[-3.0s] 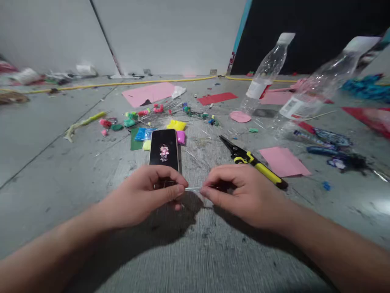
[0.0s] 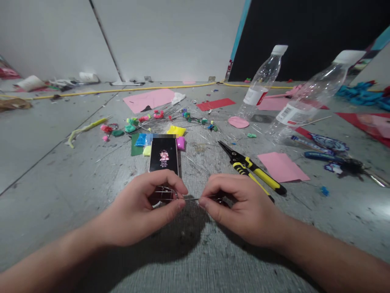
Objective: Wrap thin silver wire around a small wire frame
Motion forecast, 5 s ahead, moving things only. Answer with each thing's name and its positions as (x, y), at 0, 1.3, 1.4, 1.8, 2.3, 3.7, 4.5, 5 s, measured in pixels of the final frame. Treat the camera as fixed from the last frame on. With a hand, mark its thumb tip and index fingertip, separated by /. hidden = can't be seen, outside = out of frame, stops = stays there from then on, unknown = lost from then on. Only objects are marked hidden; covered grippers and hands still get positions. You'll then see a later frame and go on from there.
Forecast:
left hand: (185, 203)/(182, 201) (184, 200)/(198, 204) (184, 200)/(198, 205) (184, 203)/(193, 198) (184, 202)/(189, 190) (181, 196)/(189, 202) (180, 191)/(180, 195) (178, 198)/(186, 208)
right hand: (200, 200)/(207, 212) (202, 203)/(209, 215) (201, 201)/(208, 214) (206, 200)/(203, 204) (209, 194)/(205, 196) (201, 195)/(211, 202) (200, 191)/(204, 193) (207, 194)/(209, 199)

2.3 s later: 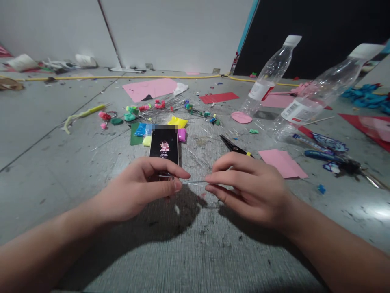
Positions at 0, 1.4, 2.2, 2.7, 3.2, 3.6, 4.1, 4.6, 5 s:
silver wire frame with thin wrapping wire: (186, 183) (191, 187) (188, 181) (191, 186) (193, 192) (191, 187) (189, 189) stops
left hand: (183, 193)/(189, 181) (180, 186)/(189, 192) (180, 181)/(180, 184) (178, 188)/(186, 198) (176, 194)/(187, 211) (177, 190)/(184, 195) (179, 192)/(179, 195) (178, 193)/(180, 209) (178, 190)/(182, 205)
right hand: (209, 185)/(205, 187) (201, 186)/(210, 194) (200, 182)/(204, 185) (208, 185)/(209, 191) (209, 192)/(218, 195) (206, 180)/(211, 188) (204, 188)/(207, 199) (195, 187)/(206, 200) (193, 187)/(203, 200)

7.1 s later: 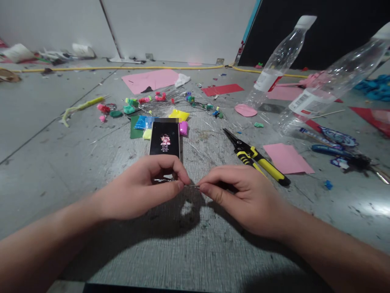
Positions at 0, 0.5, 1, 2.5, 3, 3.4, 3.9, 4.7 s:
silver wire frame with thin wrapping wire: (189, 185) (189, 174) (188, 178) (191, 178) (191, 179) (192, 178) (190, 174) (190, 175)
left hand: (183, 184)/(185, 189) (186, 180)/(190, 178) (185, 180)/(184, 186) (188, 181)/(183, 181) (182, 178)/(188, 187) (178, 178)/(184, 193) (188, 178)/(185, 173) (191, 176)/(188, 178)
right hand: (200, 185)/(196, 196) (206, 176)/(204, 187) (204, 178)/(202, 190) (210, 182)/(206, 190) (204, 183)/(208, 195) (202, 179)/(208, 192) (209, 177)/(204, 181) (207, 177)/(209, 185)

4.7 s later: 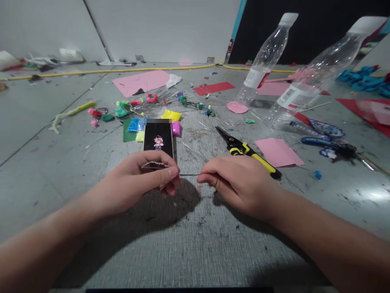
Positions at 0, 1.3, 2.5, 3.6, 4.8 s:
left hand: (183, 176)/(180, 178) (174, 172)/(174, 176) (178, 175)/(177, 178) (175, 170)/(177, 172) (180, 180)/(176, 190)

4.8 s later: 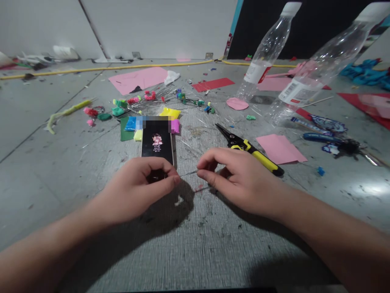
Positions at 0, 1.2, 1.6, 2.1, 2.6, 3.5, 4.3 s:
silver wire frame with thin wrapping wire: (183, 175) (184, 171) (193, 201) (189, 188) (188, 181) (185, 182) (184, 182)
left hand: (180, 180)/(176, 190) (187, 177)/(179, 183) (188, 200)/(183, 215) (181, 187)/(184, 196) (182, 184)/(184, 182) (184, 185)/(187, 180) (185, 195)/(184, 185)
right hand: (197, 172)/(200, 176) (191, 170)/(198, 171) (190, 195)/(204, 201) (192, 189)/(194, 197) (195, 183)/(198, 189) (202, 186)/(193, 193) (198, 184)/(189, 187)

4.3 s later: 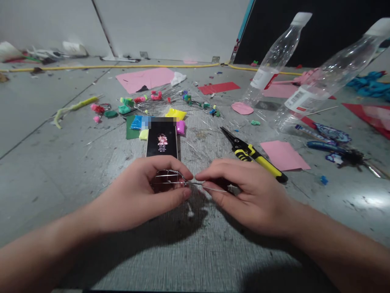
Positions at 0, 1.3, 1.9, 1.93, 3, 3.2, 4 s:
silver wire frame with thin wrapping wire: (190, 183) (194, 189) (193, 194) (193, 194) (193, 185) (193, 185) (191, 179)
left hand: (191, 196)/(190, 185) (189, 197)/(190, 202) (194, 196)/(187, 210) (194, 196)/(188, 210) (192, 188)/(180, 205) (191, 187)/(180, 206) (188, 179)/(178, 199)
right hand: (205, 185)/(195, 188) (207, 193)/(198, 201) (209, 194)/(200, 203) (209, 195)/(200, 203) (208, 184)/(204, 185) (205, 187)/(205, 187) (196, 180)/(210, 182)

